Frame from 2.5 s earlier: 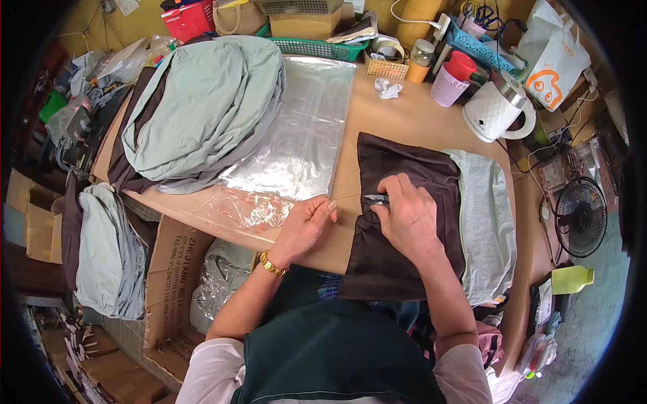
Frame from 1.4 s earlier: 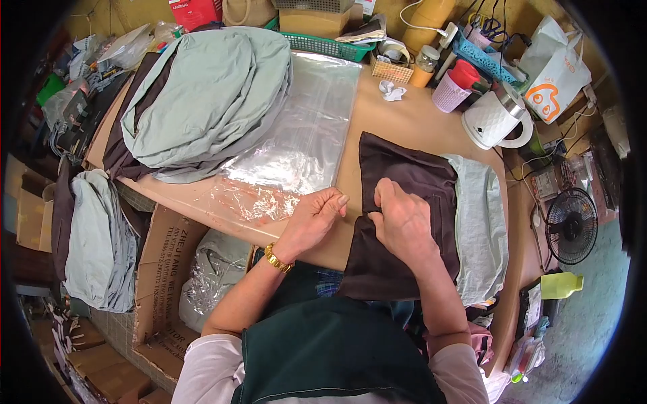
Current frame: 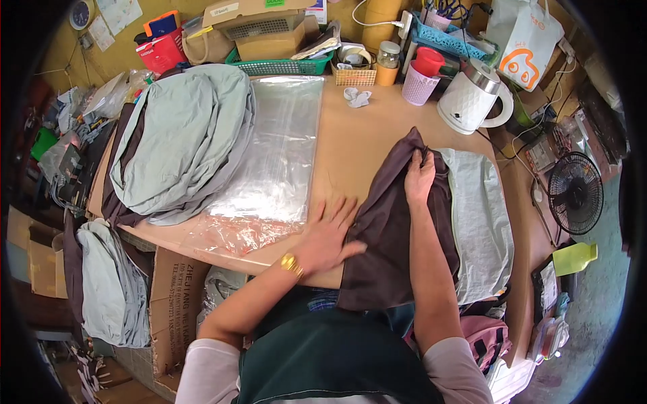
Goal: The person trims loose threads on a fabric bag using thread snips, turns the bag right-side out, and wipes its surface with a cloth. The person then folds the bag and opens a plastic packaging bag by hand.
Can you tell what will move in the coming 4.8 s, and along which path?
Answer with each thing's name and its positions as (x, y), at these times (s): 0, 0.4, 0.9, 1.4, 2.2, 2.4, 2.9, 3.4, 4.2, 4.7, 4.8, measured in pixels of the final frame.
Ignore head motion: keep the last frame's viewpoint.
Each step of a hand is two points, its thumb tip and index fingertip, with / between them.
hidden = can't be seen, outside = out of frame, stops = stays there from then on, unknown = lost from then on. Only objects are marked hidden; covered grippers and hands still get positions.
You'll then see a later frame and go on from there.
pale green fabric bag with brown lining: (433, 224) (427, 223) (429, 213) (420, 217) (403, 213) (398, 217) (388, 214) (382, 217) (416, 200) (405, 203) (407, 203)
black thread snips: (423, 159) (407, 156) (407, 142) (370, 153) (339, 221) (331, 234) (323, 234) (317, 239) (388, 165) (365, 215) (359, 216)
left hand: (362, 245)/(355, 206) (307, 236)/(295, 198) (316, 312)/(311, 313) (349, 153)/(328, 141) (305, 234)/(303, 255) (304, 235)/(303, 254) (305, 238)/(303, 257) (304, 237)/(303, 256) (291, 270)/(291, 267) (323, 283)/(312, 288) (312, 283)/(305, 290)
right hand: (416, 151)/(415, 155) (401, 147)/(401, 154) (400, 136)/(407, 140) (367, 155)/(374, 146) (342, 230)/(340, 214) (334, 238)/(335, 219) (329, 238)/(329, 220) (326, 243)/(323, 227) (379, 165)/(392, 156) (353, 211)/(358, 208) (349, 214)/(355, 208)

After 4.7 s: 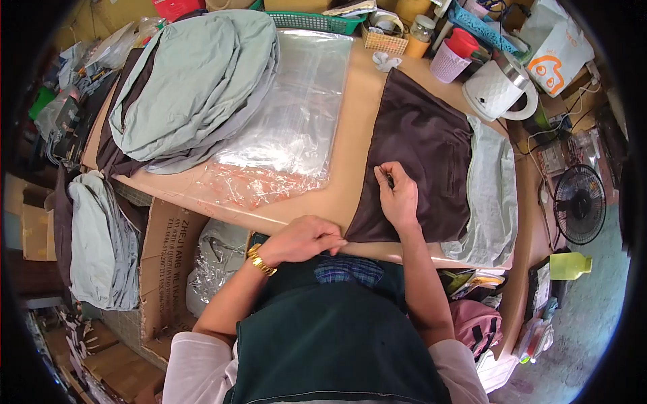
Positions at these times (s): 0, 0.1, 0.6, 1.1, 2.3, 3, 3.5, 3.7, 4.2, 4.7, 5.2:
black thread snips: (389, 179) (383, 179) (371, 218) (354, 226) (395, 148) (392, 156) (399, 172) (398, 175) (399, 175) (377, 181) (400, 175)
left hand: (341, 245)/(327, 250) (329, 244)/(319, 253) (318, 218)/(324, 231) (323, 226)/(327, 237) (287, 240)/(297, 236) (335, 187)/(332, 200) (363, 203)/(356, 206) (345, 205)/(338, 209) (265, 199)/(264, 212) (350, 218)/(343, 208) (359, 202)/(353, 204)
right hand: (378, 172)/(383, 171) (373, 175)/(380, 170) (370, 221)/(376, 206) (361, 236)/(369, 234) (391, 145)/(397, 150) (388, 152)/(394, 160) (388, 163)/(395, 174) (386, 165)/(395, 175) (388, 164)/(395, 175) (369, 178)/(383, 177) (390, 166)/(396, 175)

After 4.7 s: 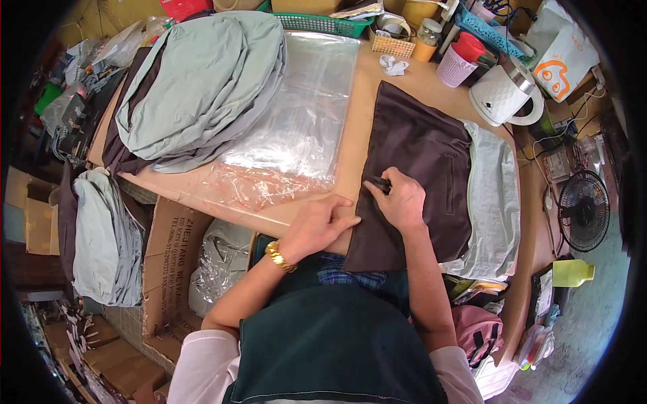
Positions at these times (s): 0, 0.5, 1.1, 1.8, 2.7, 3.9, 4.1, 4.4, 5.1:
pale green fabric bag with brown lining: (437, 182) (441, 184) (443, 186) (443, 186) (443, 186) (432, 193) (439, 188) (442, 204) (444, 199)
black thread snips: (382, 185) (404, 180) (405, 181) (405, 179) (402, 177) (391, 107) (395, 117) (456, 136) (393, 163)
left hand: (354, 222)/(347, 211) (364, 206)/(358, 207) (361, 203)/(358, 211) (343, 204)/(341, 210) (345, 208)/(351, 215) (348, 221)/(341, 217) (362, 142)/(343, 121) (377, 153)/(369, 156) (355, 157)/(352, 160)
right hand: (374, 182)/(388, 181) (395, 170)/(401, 179) (394, 172)/(400, 178) (394, 169)/(401, 179) (389, 176)/(395, 168) (381, 106)/(397, 94) (381, 117)/(389, 114) (446, 123)/(448, 126) (394, 172)/(405, 155)

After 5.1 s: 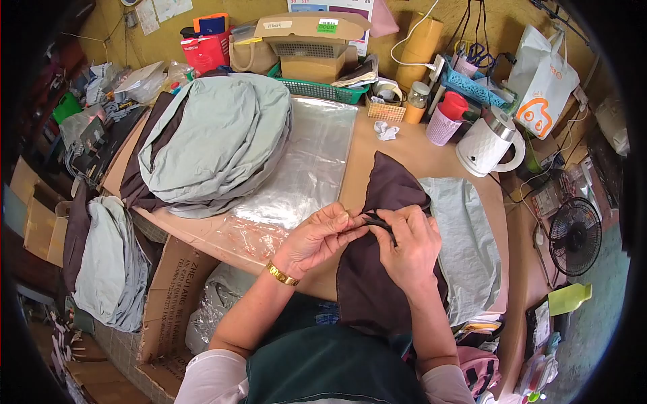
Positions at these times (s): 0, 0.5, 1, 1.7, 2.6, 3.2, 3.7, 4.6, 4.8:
pale green fabric bag with brown lining: (417, 247) (421, 249) (427, 242) (420, 236) (421, 238) (374, 183) (361, 197) (370, 216) (371, 224)
black thread snips: (378, 221) (398, 206) (415, 194) (422, 189) (426, 152) (431, 161) stops
left hand: (344, 217)/(342, 220) (345, 207)/(347, 218) (380, 199)/(352, 178) (344, 267)/(335, 238) (309, 286)/(313, 298) (193, 199)/(221, 169) (319, 298)/(346, 276) (366, 233)/(371, 226) (377, 268)/(393, 262)
right hand: (376, 228)/(384, 214) (380, 208)/(395, 191) (409, 194)/(423, 188) (418, 192)/(431, 185) (425, 161)/(427, 150) (444, 82)/(437, 81) (462, 213)/(452, 206) (401, 281)/(407, 275) (400, 273)/(406, 269)

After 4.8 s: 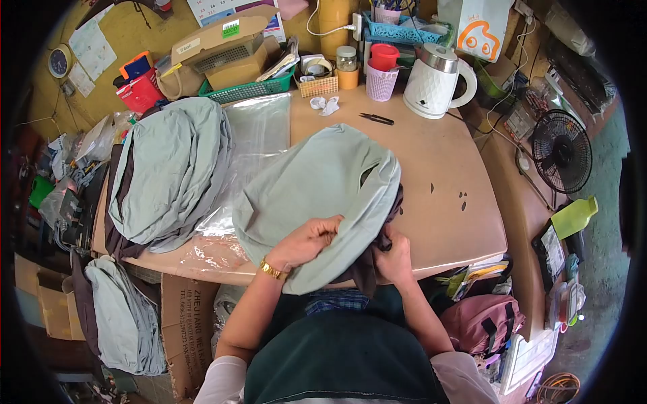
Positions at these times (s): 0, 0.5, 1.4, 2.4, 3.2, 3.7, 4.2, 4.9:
pale green fabric bag with brown lining: (321, 204) (316, 202) (306, 219) (326, 227) (350, 200) (277, 214) (344, 157) (317, 150)
left hand: (338, 247)/(353, 236) (353, 255)/(355, 243) unknown
right hand: (372, 243)/(376, 237) (326, 268)/(333, 223) (333, 244)/(336, 235) (352, 301)/(343, 285) (332, 248)/(328, 225) (315, 206)/(324, 176) (344, 136)/(340, 126) (352, 151)/(358, 129)

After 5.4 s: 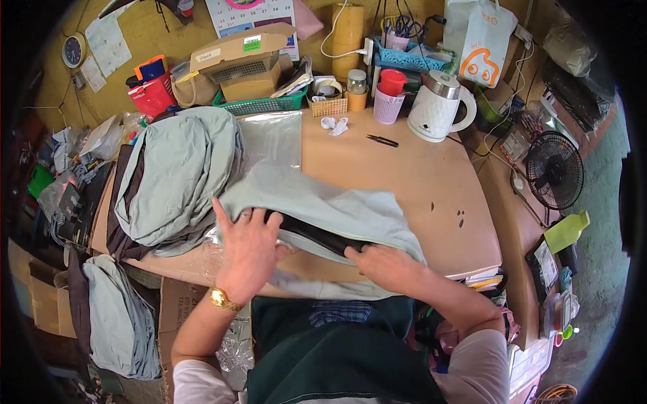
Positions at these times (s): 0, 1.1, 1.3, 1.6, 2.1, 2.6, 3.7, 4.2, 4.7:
pale green fabric bag with brown lining: (323, 220) (338, 184) (339, 209) (338, 212) (340, 212) (343, 213) (333, 214) (330, 213) (329, 212)
left hand: (281, 247)/(277, 220) (295, 257)/(304, 224) (310, 273)/(313, 244) (341, 251)/(342, 231) (350, 236)/(344, 235) (346, 254)/(348, 246) (357, 241)/(355, 249) (385, 261)/(384, 251) (374, 261)/(373, 261)
right hand: (362, 273)/(360, 257) (402, 226)/(403, 210) (372, 255)/(369, 240) (344, 276)/(344, 255) (344, 278)/(344, 254) (393, 273)/(405, 253) (399, 259)/(400, 259) (394, 258)/(394, 259) (389, 257)/(393, 261)

